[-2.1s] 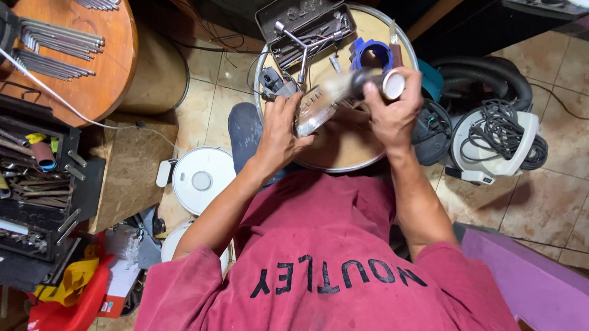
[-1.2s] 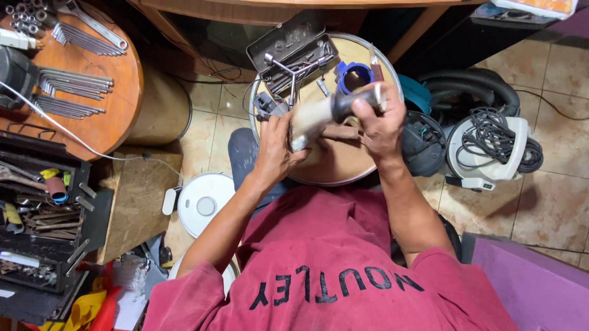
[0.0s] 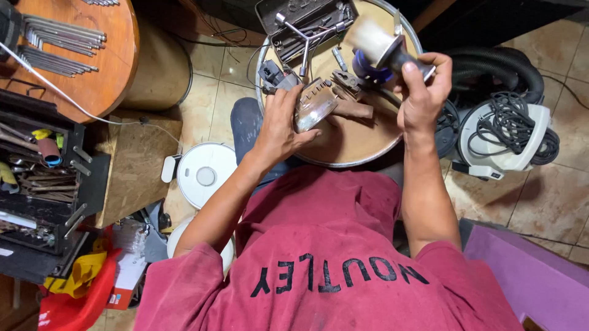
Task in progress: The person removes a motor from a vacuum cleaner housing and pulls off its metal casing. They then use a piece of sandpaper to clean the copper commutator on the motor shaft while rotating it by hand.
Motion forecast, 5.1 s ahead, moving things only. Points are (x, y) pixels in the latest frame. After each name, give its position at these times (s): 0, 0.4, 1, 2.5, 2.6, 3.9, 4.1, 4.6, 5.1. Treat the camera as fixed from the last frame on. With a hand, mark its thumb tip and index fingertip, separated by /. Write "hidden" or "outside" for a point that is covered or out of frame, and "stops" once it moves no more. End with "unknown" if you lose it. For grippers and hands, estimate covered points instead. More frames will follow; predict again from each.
black-handled dusting brush: (390, 52) (368, 85) (399, 35) (368, 45) (367, 46) (373, 50) stops
piece of brown sandpaper: (353, 109) (353, 109) (353, 109) (353, 109) (353, 109) (353, 109) (344, 107) (338, 108) (337, 101)
right hand: (411, 62)/(424, 57) (391, 83)/(410, 75) (405, 59)/(422, 55) (356, 57)/(380, 30) (354, 62)/(380, 31) (388, 80)/(394, 76) (355, 108)/(353, 97) (343, 114)/(338, 110) (352, 114)/(341, 98)

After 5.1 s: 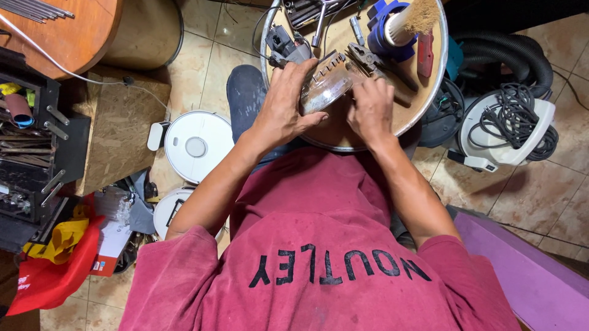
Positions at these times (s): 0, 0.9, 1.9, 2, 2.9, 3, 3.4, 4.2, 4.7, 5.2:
piece of brown sandpaper: (352, 81) (327, 87) (329, 83) (318, 76) (333, 84) (333, 84) (334, 85) (337, 85) (316, 79) (321, 88)
left hand: (325, 119)/(314, 59) (322, 120)/(303, 67) (318, 118)/(305, 68) (320, 116)/(306, 68) (317, 117)/(305, 68) (317, 117)/(305, 68) (317, 116)/(302, 68) (315, 118)/(304, 70) (314, 117)/(304, 68) (309, 118)/(304, 66)
right hand: (365, 96)/(355, 77) (327, 98)/(319, 83) (330, 98)/(318, 81) (322, 84)/(313, 69) (332, 100)/(321, 82) (325, 87)/(313, 67) (319, 83)/(312, 68) (344, 91)/(330, 79) (321, 89)/(311, 72) (321, 92)/(314, 81)

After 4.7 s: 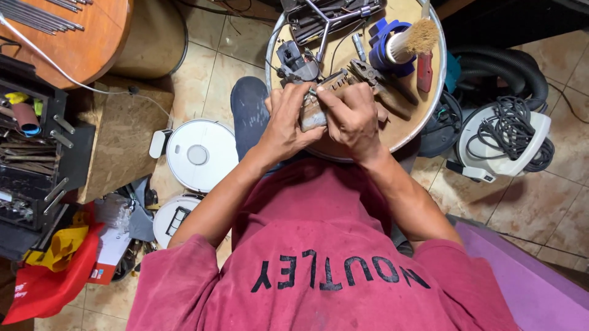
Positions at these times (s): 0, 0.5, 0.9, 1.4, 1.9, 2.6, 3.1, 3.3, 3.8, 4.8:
piece of brown sandpaper: (324, 95) (330, 103) (321, 101) (328, 103) (315, 100) (321, 106) (316, 101) (318, 106) (329, 107) (341, 98)
right hand: (328, 104)/(320, 88) (328, 107)/(322, 96) (326, 108)/(316, 100) (327, 107)/(321, 97) (314, 111)/(312, 95) (322, 120)/(316, 101) (313, 112)/(310, 96) (317, 118)/(313, 99) (331, 112)/(317, 104) (339, 98)/(336, 94)

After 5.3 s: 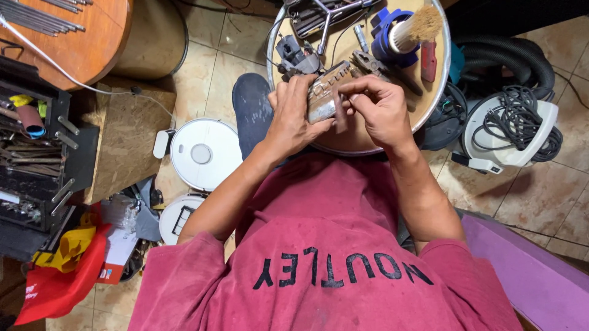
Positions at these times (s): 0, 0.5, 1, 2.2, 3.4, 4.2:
piece of brown sandpaper: (341, 110) (345, 105) (359, 92) (349, 95) stops
left hand: (331, 123)/(316, 76) (332, 125)/(318, 74) (332, 124)/(313, 71) (336, 117)/(321, 77) (337, 127)/(324, 96) (319, 132)/(310, 78)
right hand: (353, 94)/(342, 89) (337, 108)/(336, 91) (346, 81)/(357, 67) (349, 76)/(353, 63) (341, 94)/(346, 84) (339, 91)/(342, 82)

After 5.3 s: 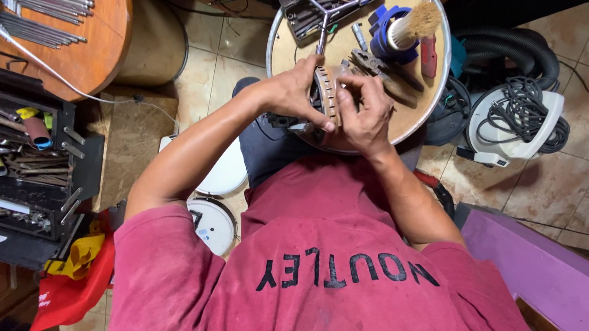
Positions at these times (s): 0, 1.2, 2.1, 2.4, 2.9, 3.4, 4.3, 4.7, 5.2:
vacuum motor with round metal fan casing: (322, 97) (324, 94) (322, 94) (324, 97) (326, 93) (328, 87) (326, 92) (322, 94) (321, 96)
left hand: (327, 131)/(317, 53) (336, 122)/(312, 56) (333, 119)/(311, 66) (333, 125)/(310, 69) (336, 120)/(309, 71) (336, 116)/(310, 68) (329, 115)/(307, 69) (319, 114)/(310, 56) (319, 115)/(310, 66)
right hand: (343, 91)/(345, 79) (345, 86)/(346, 77) (341, 86)/(341, 77) (342, 88)/(340, 81) (345, 88)/(341, 80) (346, 102)/(346, 91) (353, 89)/(356, 81) (360, 89)/(343, 78) (337, 99)/(334, 81)

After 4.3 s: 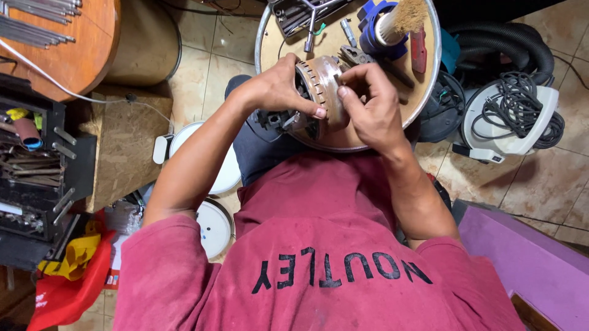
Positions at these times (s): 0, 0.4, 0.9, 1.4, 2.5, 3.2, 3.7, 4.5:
vacuum motor with round metal fan casing: (317, 92) (313, 94) (311, 96) (305, 88) (307, 94) stops
piece of brown sandpaper: (344, 88) (336, 100) (329, 95) (313, 102) (320, 91) (313, 96) (311, 94) (312, 100)
left hand: (319, 115)/(297, 69) (309, 115)/(300, 57) (309, 116)/(300, 66) (308, 115)/(292, 55) (324, 126)/(295, 81) (324, 134)/(294, 81) (327, 131)/(303, 87) (320, 127)/(303, 91)
right hand: (342, 89)/(345, 81) (349, 89)/(331, 79) (326, 100)/(322, 82) (318, 105)/(311, 92) (320, 92)/(319, 83) (313, 98)/(308, 87) stops

